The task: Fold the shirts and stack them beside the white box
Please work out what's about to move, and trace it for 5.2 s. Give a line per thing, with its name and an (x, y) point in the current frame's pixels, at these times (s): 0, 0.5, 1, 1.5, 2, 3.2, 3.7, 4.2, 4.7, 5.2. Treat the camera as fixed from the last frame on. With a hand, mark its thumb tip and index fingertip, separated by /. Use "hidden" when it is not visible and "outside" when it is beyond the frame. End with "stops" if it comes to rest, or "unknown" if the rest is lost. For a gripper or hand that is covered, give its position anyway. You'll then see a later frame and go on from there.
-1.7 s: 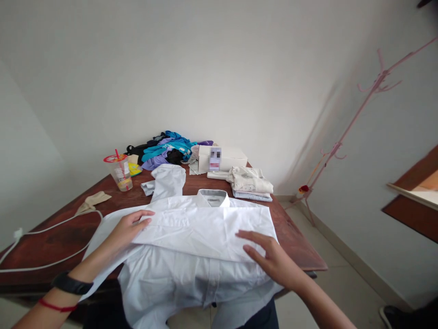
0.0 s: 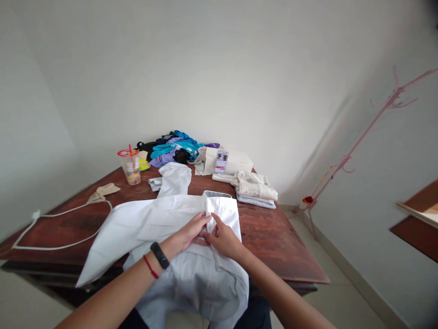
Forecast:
white long-sleeved collared shirt: (190, 249) (191, 250) (194, 247) (191, 228) (187, 227) (190, 234) (191, 235) (189, 238) (195, 238) (206, 237)
left hand: (213, 217)/(213, 216) (209, 216)/(204, 192) (213, 206)/(215, 189) unknown
right hand: (208, 234)/(211, 213) (235, 221)/(236, 214) (232, 227)/(236, 212) (226, 193)/(228, 182) (211, 205)/(212, 201) (232, 253)/(223, 246) (232, 287)/(219, 273) (253, 262)/(255, 258) (258, 253)/(266, 266) (264, 215)/(268, 222)

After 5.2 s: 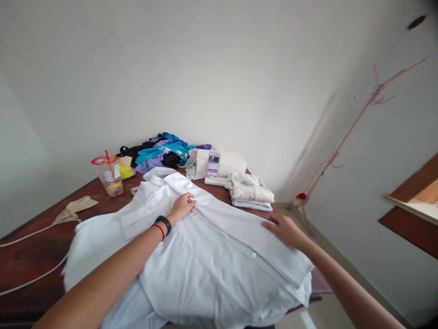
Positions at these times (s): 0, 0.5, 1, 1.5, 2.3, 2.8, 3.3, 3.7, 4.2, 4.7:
left hand: (196, 201)/(195, 199) (194, 195)/(195, 197) (192, 199)/(195, 197) (202, 205)/(197, 199) (200, 202)/(200, 203) stops
right hand: (263, 222)/(267, 229) (260, 241)/(258, 225) (267, 251)/(263, 233) unknown

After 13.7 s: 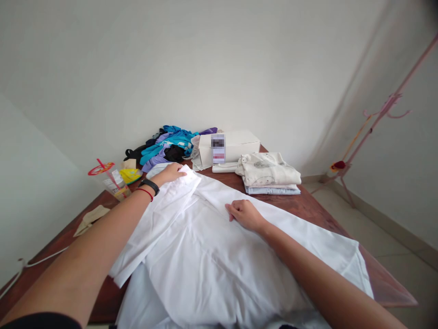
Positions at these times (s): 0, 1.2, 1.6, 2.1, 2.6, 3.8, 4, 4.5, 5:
white long-sleeved collared shirt: (222, 247) (216, 246) (206, 256) (200, 260) (203, 257) (203, 257) (204, 256) (202, 245) (198, 256)
left hand: (187, 172)/(182, 172) (151, 258)/(161, 230) (132, 275)/(139, 264) (111, 257)/(119, 253) (114, 268)/(110, 276) (204, 308)/(213, 308) (212, 306)/(213, 304) (223, 266)/(208, 279) (142, 307)/(142, 269)
right hand: (226, 204)/(231, 221) (227, 204)/(233, 221) (221, 228)/(223, 231) (214, 324)/(206, 311) outside (212, 302)/(214, 299) (214, 291)/(217, 287) (240, 309)/(240, 307) outside

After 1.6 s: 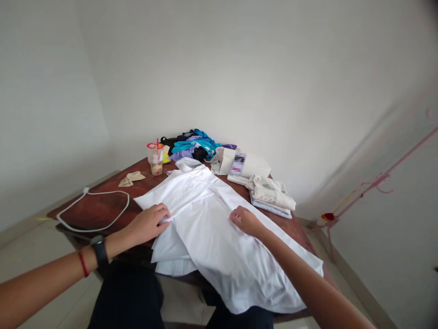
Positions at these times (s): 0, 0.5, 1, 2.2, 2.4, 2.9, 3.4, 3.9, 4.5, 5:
white long-sleeved collared shirt: (218, 230) (219, 227) (220, 227) (224, 224) (224, 224) (224, 217) (225, 219) (227, 220) (229, 215) (229, 217)
left hand: (168, 222)/(170, 218) (159, 204)/(163, 205) (157, 213)/(152, 217) (220, 251)/(224, 254) (225, 251)/(224, 252) (236, 232)/(223, 239) (185, 235)/(188, 215) (161, 221)/(173, 213) (156, 215)/(168, 207) (162, 219)/(168, 209)
right hand: (231, 217)/(231, 219) (222, 263)/(216, 257) (209, 288)/(207, 263) (225, 249)/(225, 250) (227, 244)/(227, 246) (240, 260)/(243, 257) (280, 289)/(275, 287) (291, 286)/(286, 285) (302, 285)/(295, 282) (304, 291)/(294, 285)

